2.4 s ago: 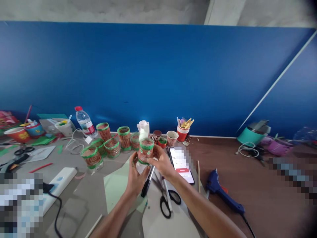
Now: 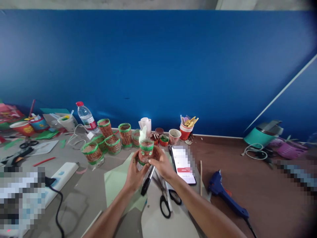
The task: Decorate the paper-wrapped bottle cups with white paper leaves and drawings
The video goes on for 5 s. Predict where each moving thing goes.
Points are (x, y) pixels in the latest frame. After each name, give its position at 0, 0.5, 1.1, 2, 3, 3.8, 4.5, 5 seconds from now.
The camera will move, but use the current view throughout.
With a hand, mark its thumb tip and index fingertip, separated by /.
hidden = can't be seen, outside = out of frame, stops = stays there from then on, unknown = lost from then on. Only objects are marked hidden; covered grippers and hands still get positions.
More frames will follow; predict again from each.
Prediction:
right hand: (150, 161)/(148, 147) (149, 160)/(148, 148) (147, 158)/(152, 149) (148, 159)/(152, 146) (148, 156)/(154, 142) (147, 154)/(147, 144) (150, 154)/(151, 144) (151, 153)/(151, 143)

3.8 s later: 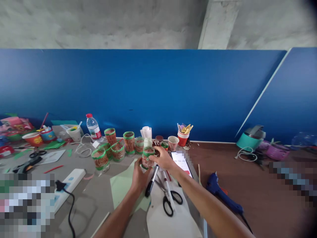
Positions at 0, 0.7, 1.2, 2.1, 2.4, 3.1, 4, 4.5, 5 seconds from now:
green-rimmed brown cup with paper leaf: (148, 157) (150, 158) (150, 158) (147, 159) (146, 157) (149, 150) (143, 122) (133, 118) (128, 120)
left hand: (149, 167)/(142, 159) (151, 168)/(145, 159) (149, 168)/(144, 159) (148, 166)/(142, 157) (147, 165)/(139, 155) (144, 164)/(139, 158) (143, 168)/(145, 161) (144, 168)/(147, 162) (145, 169)/(147, 162)
right hand: (150, 157)/(149, 149) (152, 158)/(153, 149) (154, 157)/(153, 148) (150, 159)/(154, 142) (151, 162)/(154, 146) (150, 155)/(149, 146) (143, 128)/(145, 125) (133, 123)/(135, 119) (128, 124)/(130, 122)

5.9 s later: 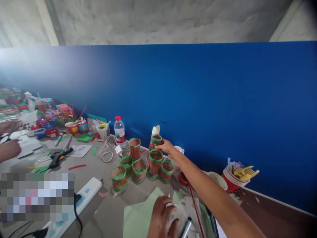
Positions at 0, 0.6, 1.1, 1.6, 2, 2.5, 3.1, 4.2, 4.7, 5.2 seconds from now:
tall green-rimmed brown cup: (155, 164) (155, 164) (155, 164) (155, 164) (155, 164) (155, 164) (154, 164) (191, 202) (191, 200) (184, 184)
left hand: (174, 219)/(176, 211) (175, 219)/(174, 211) (175, 219)/(175, 212) (175, 220)/(176, 212) (170, 216)/(177, 210) (171, 213)/(176, 209) (172, 214)/(177, 210) (170, 205)/(181, 208) (165, 197)/(179, 205) (154, 189)/(170, 196)
right hand: (155, 148)/(154, 142) (151, 152)/(150, 146) (151, 150)/(151, 147) (155, 144)/(155, 142) (169, 158)/(166, 157) (165, 164)/(164, 160) (158, 163)/(152, 159) (220, 170)/(199, 184) (222, 171)/(198, 180) (203, 163)/(196, 170)

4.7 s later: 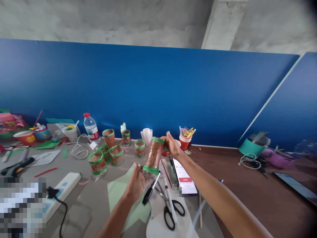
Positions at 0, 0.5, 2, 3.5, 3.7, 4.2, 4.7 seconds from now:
tall green-rimmed brown cup: (154, 156) (148, 147) (128, 130) (130, 142) stops
left hand: (137, 162)/(148, 164) (129, 160)/(142, 161) (141, 165)/(143, 164) stops
right hand: (168, 130)/(157, 142) (157, 129)/(156, 136) (132, 121)/(132, 126) (139, 135)/(136, 132) (143, 137)/(141, 138) (143, 144)/(140, 142) (147, 142)/(144, 144)

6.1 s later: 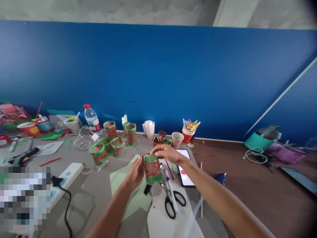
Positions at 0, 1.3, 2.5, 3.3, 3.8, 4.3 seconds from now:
short green-rimmed brown cup: (152, 169) (134, 153) stops
black-capped marker: (148, 188) (148, 188) (155, 177) (157, 173) (165, 175) (169, 171)
white pen: (172, 192) (172, 192) (172, 192) (171, 169) (170, 183) (175, 178)
left hand: (143, 155)/(150, 155) (136, 154)/(128, 146) (153, 168)/(154, 165) (158, 170)/(156, 161) (166, 172)/(160, 169) (168, 175)/(165, 169)
right hand: (156, 155)/(151, 156) (167, 173)/(165, 175) (168, 180)/(169, 179) (171, 169)/(169, 159) (165, 171)/(166, 160) (169, 165)/(167, 161)

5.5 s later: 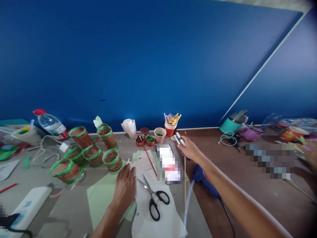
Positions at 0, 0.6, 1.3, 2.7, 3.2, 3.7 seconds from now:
black-capped marker: hidden (176, 144) (175, 152) stops
white pen: hidden (179, 142) (180, 151) stops
thin red paintbrush: (150, 161) (150, 161) (150, 161) (149, 169) (139, 165) (136, 155)
small pale paper scrap: (129, 162) (129, 162) (129, 162) (129, 166) (131, 171) (132, 172)
left hand: (134, 176)/(136, 168) (133, 175)/(132, 167) (128, 171)/(129, 165) (133, 172)/(133, 167) (133, 172)/(135, 170) (135, 172)/(136, 171)

